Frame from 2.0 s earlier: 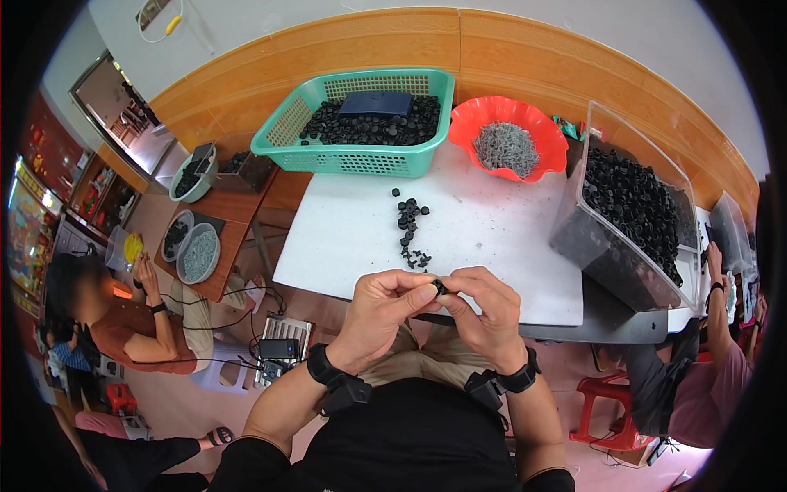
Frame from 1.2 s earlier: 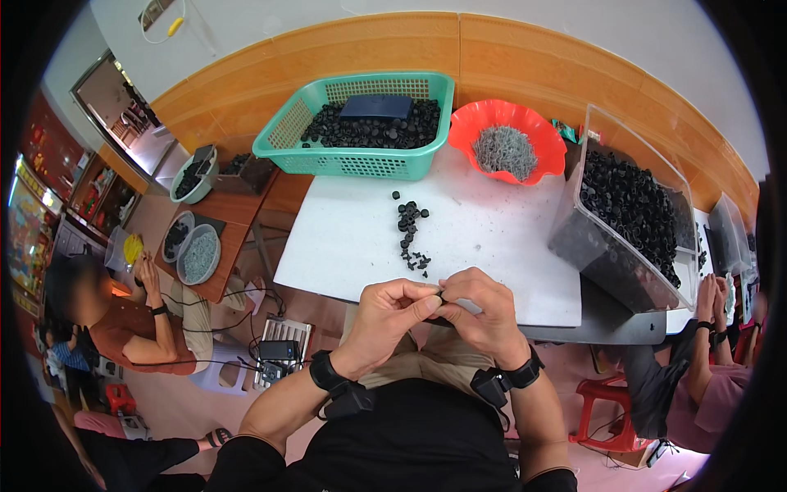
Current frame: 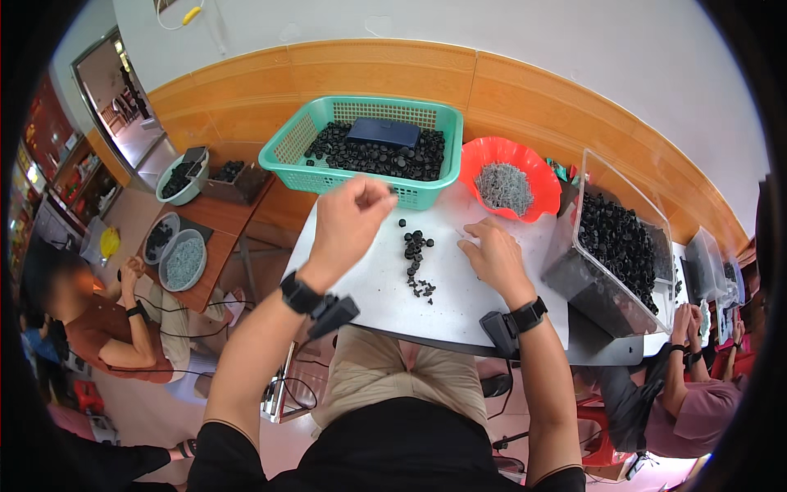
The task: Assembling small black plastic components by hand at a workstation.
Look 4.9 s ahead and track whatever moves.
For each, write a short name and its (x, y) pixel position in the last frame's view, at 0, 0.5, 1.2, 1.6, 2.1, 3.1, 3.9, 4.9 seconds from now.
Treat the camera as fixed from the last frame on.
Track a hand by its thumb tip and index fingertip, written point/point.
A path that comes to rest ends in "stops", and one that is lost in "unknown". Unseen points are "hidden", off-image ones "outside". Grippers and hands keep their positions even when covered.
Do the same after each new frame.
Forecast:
small black plastic cap: hidden hidden (441, 239) (444, 253) (445, 267) (447, 287) stops
thin metal pin: hidden hidden (470, 238) (457, 260) (451, 269) hidden hidden hidden
left hand: (392, 203)/(384, 200) (419, 222)/(416, 211) (437, 244)/(440, 239) (437, 256)/(442, 248) (437, 272)/(441, 263) (437, 285)/(441, 281) (437, 286)/(452, 277) (437, 287)/(441, 282)
right hand: (464, 243)/(468, 232) (465, 239)/(468, 238) (476, 243)/(474, 242) (465, 264)/(462, 260) (454, 276)/(456, 273) (443, 301)/(444, 273) (446, 301)/(447, 275) (445, 297)/(453, 282)

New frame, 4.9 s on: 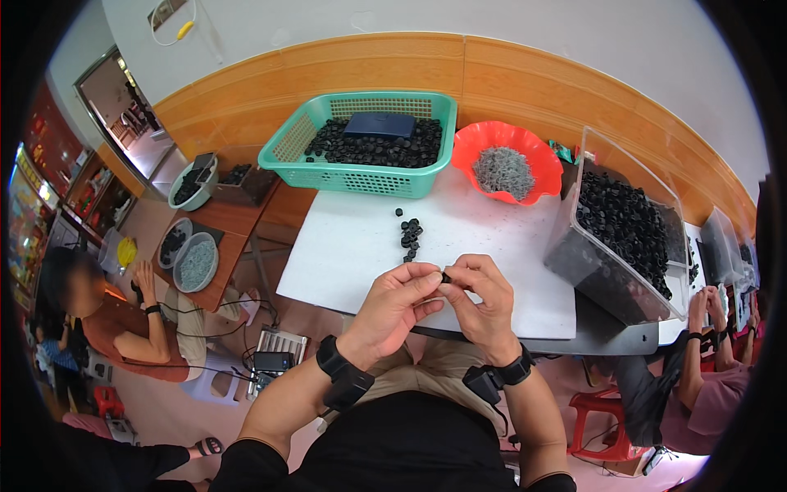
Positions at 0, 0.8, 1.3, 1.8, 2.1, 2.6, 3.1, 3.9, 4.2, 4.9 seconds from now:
small black plastic cap: (445, 278) (470, 270) (473, 271) (476, 272) (477, 272) (482, 268) (481, 265) (474, 267) (456, 279) (429, 291)
small black plastic cap: hidden hidden hidden hidden hidden (417, 239) (408, 253) (406, 260) (408, 273) (410, 287)
left hand: (432, 275)/(437, 270) (403, 223)/(406, 212) (418, 244)/(419, 237) (424, 243)/(427, 240) (424, 241)/(427, 242) (421, 250)/(424, 238) (413, 261)/(411, 247) (394, 259)/(407, 250) (391, 270)/(407, 259) (394, 289)/(408, 274)
right hand: (443, 285)/(448, 269) (464, 279)/(469, 265) unknown

